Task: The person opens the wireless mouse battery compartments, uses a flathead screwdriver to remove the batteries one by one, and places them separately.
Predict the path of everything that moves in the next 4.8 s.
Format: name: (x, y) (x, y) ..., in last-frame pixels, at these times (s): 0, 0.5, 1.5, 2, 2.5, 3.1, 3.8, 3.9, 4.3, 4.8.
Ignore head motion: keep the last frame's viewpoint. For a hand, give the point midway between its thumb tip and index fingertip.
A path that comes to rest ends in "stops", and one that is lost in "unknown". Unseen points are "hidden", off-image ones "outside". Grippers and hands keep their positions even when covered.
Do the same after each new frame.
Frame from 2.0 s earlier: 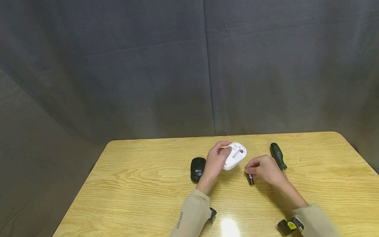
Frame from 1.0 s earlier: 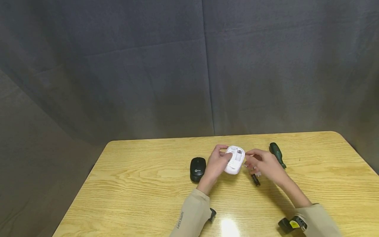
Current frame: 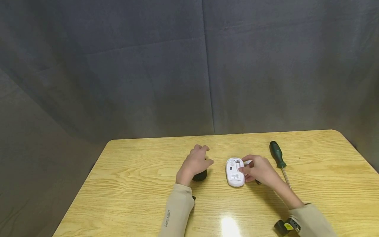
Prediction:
left hand: (211, 152) (199, 151) (196, 163) stops
right hand: (238, 163) (239, 159) (207, 152) (202, 161) (201, 164) stops

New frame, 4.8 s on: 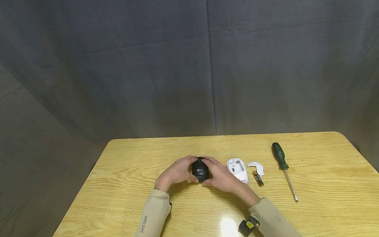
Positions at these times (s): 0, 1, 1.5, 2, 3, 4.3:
black wireless mouse: (200, 169) (200, 166) (202, 159) (202, 162) (205, 158) (206, 160)
left hand: (199, 166) (200, 163) (202, 158) (203, 154) stops
right hand: (202, 168) (201, 165) (204, 157) (207, 154) (211, 150) (210, 151)

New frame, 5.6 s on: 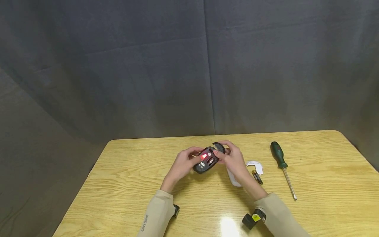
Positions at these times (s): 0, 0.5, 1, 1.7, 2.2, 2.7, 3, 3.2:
black wireless mouse: (205, 160) (201, 157) (197, 153) stops
black and gold battery: (211, 161) (207, 157) (202, 153) (200, 155) stops
black battery cover: (220, 149) (221, 153) (213, 170) (214, 173) stops
left hand: (204, 152) (199, 149) (194, 146) stops
right hand: (215, 146) (218, 147) (209, 165) (211, 170) (210, 171) (213, 156) (226, 146) (234, 142)

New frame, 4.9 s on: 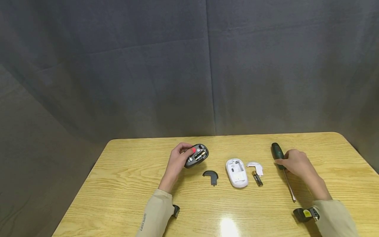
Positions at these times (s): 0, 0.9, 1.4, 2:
green-handled screwdriver: (282, 166) (280, 152) (275, 138) (256, 130)
right hand: (275, 161) (274, 145) (274, 133) (253, 127)

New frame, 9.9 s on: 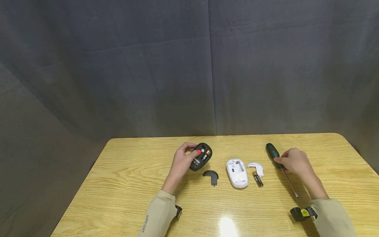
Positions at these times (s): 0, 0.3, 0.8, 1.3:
right hand: (274, 158) (274, 160) (266, 143) (239, 139)

